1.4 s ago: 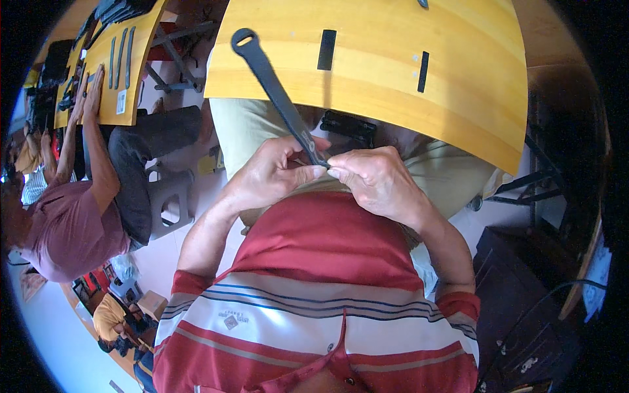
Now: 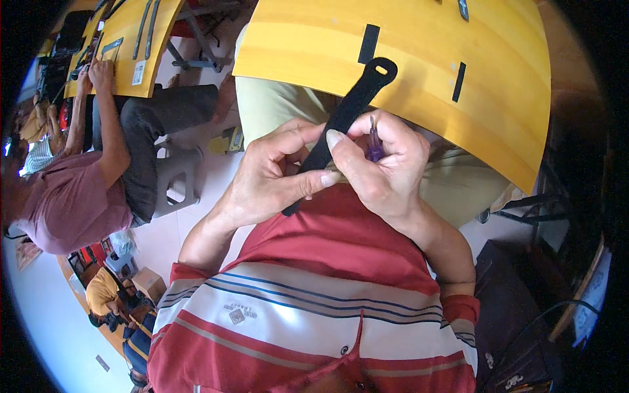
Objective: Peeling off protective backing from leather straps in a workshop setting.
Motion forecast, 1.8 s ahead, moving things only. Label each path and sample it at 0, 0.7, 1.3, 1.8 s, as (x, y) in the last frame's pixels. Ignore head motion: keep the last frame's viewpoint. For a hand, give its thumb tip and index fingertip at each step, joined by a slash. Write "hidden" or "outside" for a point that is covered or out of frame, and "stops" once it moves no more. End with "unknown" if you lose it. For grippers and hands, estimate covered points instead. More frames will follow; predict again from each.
black leather strap with rounded slotted end: (337, 130) (296, 65) (284, 58) (283, 60)
small purple-handled pick tool: (374, 145) (377, 93) (367, 149) (366, 150)
left hand: (330, 175)/(335, 130) (323, 113)/(330, 95) (304, 84)/(318, 67) (306, 88)/(318, 69)
right hand: (335, 136)/(347, 147) (355, 84)/(355, 57) (347, 152)/(350, 138) (345, 149)/(347, 137)

